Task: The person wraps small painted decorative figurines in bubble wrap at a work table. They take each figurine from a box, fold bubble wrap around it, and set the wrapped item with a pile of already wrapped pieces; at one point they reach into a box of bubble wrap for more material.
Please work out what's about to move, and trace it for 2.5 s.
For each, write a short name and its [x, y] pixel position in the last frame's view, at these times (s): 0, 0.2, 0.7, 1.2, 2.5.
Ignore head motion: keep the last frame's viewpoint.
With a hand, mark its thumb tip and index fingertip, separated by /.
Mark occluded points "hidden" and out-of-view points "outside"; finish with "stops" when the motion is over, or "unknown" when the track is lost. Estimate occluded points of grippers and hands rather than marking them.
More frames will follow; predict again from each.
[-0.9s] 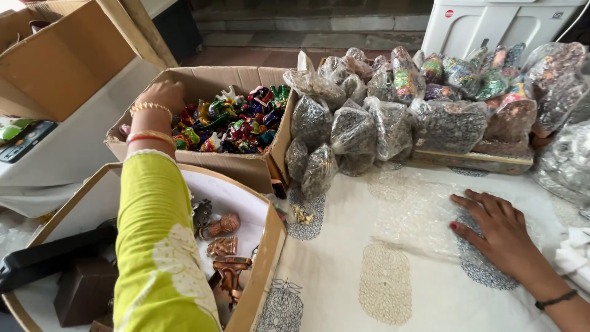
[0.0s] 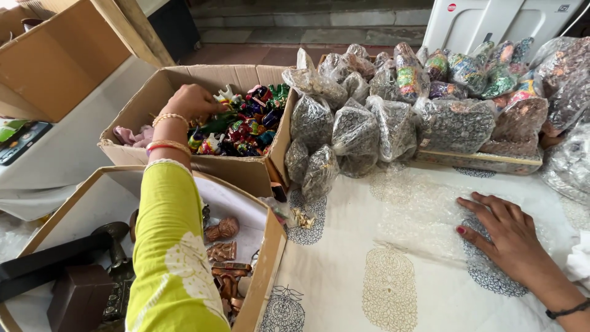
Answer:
yellow painted animal figurine: hidden hidden [203, 98] [359, 17] [475, 199]
white cloth: [580, 258] [580, 258] [580, 258] [580, 258] [576, 225]
left hand: [226, 113]/[215, 110] [209, 94]/[202, 92] [208, 79]/[201, 72] outside [477, 213]/[473, 184]
right hand: [461, 233]/[462, 204] [460, 233]/[462, 204] [459, 234]/[461, 204] [448, 237]/[458, 195] outside/[589, 203]

